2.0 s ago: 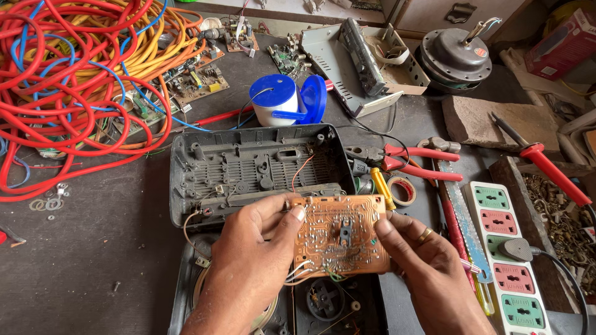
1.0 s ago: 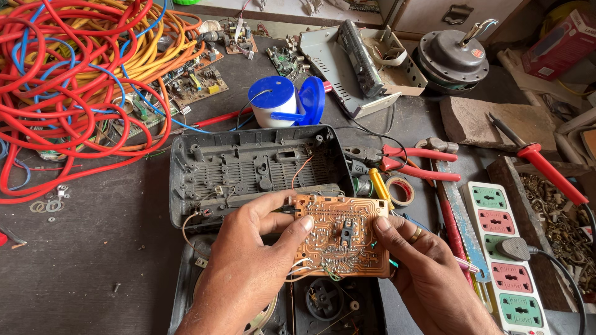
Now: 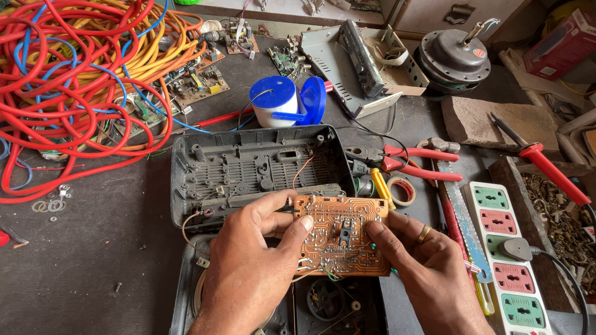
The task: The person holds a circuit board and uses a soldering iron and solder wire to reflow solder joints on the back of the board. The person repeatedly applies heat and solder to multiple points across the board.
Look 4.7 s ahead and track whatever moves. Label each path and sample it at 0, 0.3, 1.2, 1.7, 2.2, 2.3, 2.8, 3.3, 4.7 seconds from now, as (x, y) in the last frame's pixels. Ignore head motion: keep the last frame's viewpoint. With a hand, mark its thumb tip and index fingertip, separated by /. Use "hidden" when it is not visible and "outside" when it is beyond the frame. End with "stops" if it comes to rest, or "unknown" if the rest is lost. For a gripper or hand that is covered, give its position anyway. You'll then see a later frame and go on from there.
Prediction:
orange-brown circuit board: (341, 236) (341, 236) (339, 235) (338, 236) (339, 235) (341, 236) (341, 237) (336, 231) (331, 213)
left hand: (304, 226)/(286, 199) (307, 222)/(289, 194) (309, 232)/(284, 196) (309, 231)/(287, 193) (314, 229)/(286, 193) (312, 227)/(288, 200) (303, 229)/(286, 199) (304, 216)/(294, 193) (295, 205)/(291, 185)
right hand: (378, 229)/(366, 216) (377, 229)/(367, 217) (362, 239)/(372, 219) (364, 244)/(370, 220) (380, 232)/(372, 219) (381, 231)/(373, 220) (370, 223)/(371, 212) (403, 247)/(402, 243) (377, 295)/(372, 272)

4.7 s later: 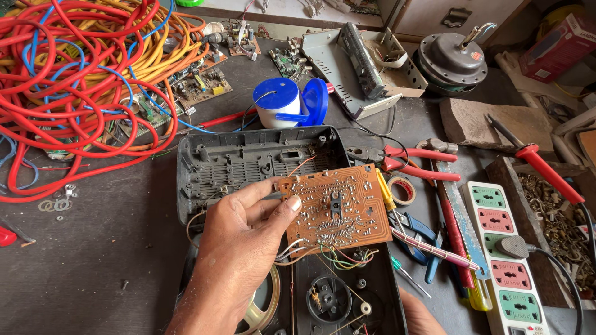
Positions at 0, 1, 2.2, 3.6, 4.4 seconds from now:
orange-brown circuit board: (333, 208) (333, 211) (340, 221) stops
left hand: (298, 200)/(294, 181) (299, 200)/(299, 182) (306, 212)/(292, 194) stops
right hand: (378, 292)/(373, 270) (383, 286)/(373, 264) (355, 254)/(371, 201) (348, 247)/(353, 208) (346, 246)/(355, 206)

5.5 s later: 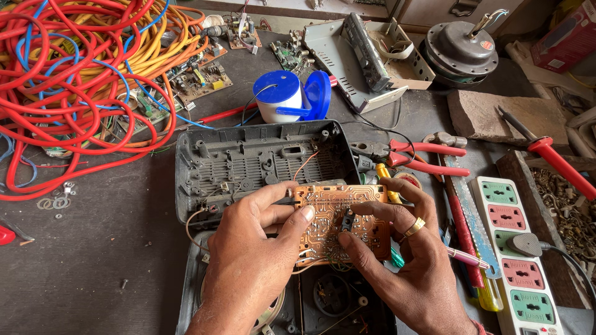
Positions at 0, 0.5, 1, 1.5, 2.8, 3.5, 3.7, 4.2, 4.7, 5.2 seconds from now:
right hand: (345, 249)/(358, 210) (371, 227)/(381, 181) (386, 213)/(373, 208) (385, 217)/(375, 208) (387, 223)/(376, 212) (392, 218)/(379, 208) (391, 221)/(379, 211) (390, 219)/(379, 211) (378, 221)/(377, 210) (382, 222)/(377, 210)

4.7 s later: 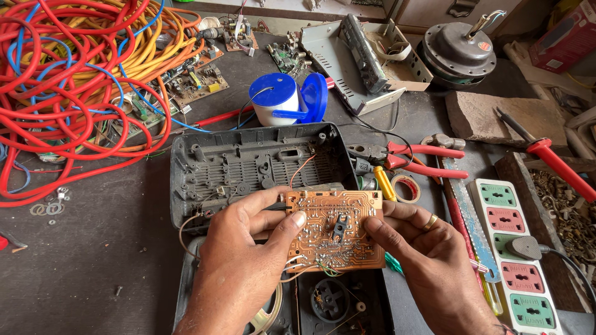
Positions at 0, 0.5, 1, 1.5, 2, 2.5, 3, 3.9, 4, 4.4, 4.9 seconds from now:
left hand: (301, 217)/(290, 194) (301, 217)/(290, 192) (303, 218)/(291, 194) (297, 220)/(288, 195) (294, 220)/(280, 194) (287, 222)/(269, 194) (288, 223)/(267, 192) (285, 217)/(269, 191) (286, 217)/(273, 189) (289, 215)/(277, 190) (293, 217)/(286, 190)
right hand: (377, 223)/(376, 212) (381, 224)/(376, 212) (391, 217)/(380, 210) (393, 222)/(381, 215) (391, 226)/(383, 208) (388, 220)/(377, 198) (387, 221)/(377, 207) (391, 223)/(384, 206) stops

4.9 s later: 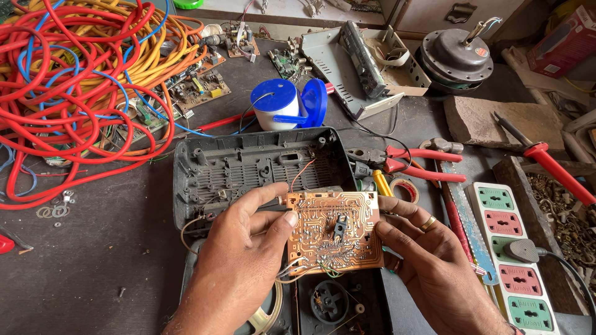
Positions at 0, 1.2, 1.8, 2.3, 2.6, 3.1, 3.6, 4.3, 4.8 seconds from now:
left hand: (292, 219)/(286, 192) (296, 219)/(285, 198) (298, 220)/(286, 197) (296, 222)/(285, 201) (296, 222)/(285, 202) (298, 221)/(290, 200) (293, 221)/(273, 200) (292, 218)/(280, 188) (291, 223)/(273, 191)
right hand: (389, 224)/(378, 206) (388, 223)/(379, 212) (378, 227)/(378, 212) stops

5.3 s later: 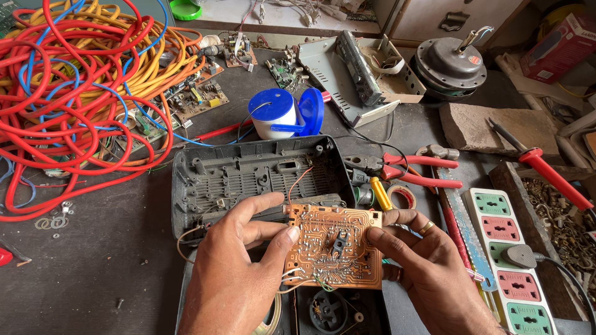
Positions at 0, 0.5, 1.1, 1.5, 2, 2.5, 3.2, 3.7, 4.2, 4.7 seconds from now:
orange-brown circuit board: (333, 247) (338, 250) (346, 253) (346, 253) (342, 248) (345, 247) (345, 245) (344, 248) (343, 254) (342, 256)
left hand: (295, 230)/(283, 197) (295, 235)/(285, 206) (309, 234)/(299, 206) (307, 234)/(297, 207) (300, 230)/(289, 207) (303, 235)/(288, 196) (302, 237)/(300, 200) (336, 260)/(306, 198) (352, 245)/(326, 194) (347, 240)/(328, 213)
right hand: (381, 230)/(385, 226) (380, 227)/(387, 232) (375, 222)/(390, 225) (379, 219)/(390, 230) (386, 229)/(380, 220) (385, 239)/(387, 226) (385, 240)/(380, 224) (383, 241)/(378, 224) (384, 244)/(378, 231) (379, 245)/(374, 229)

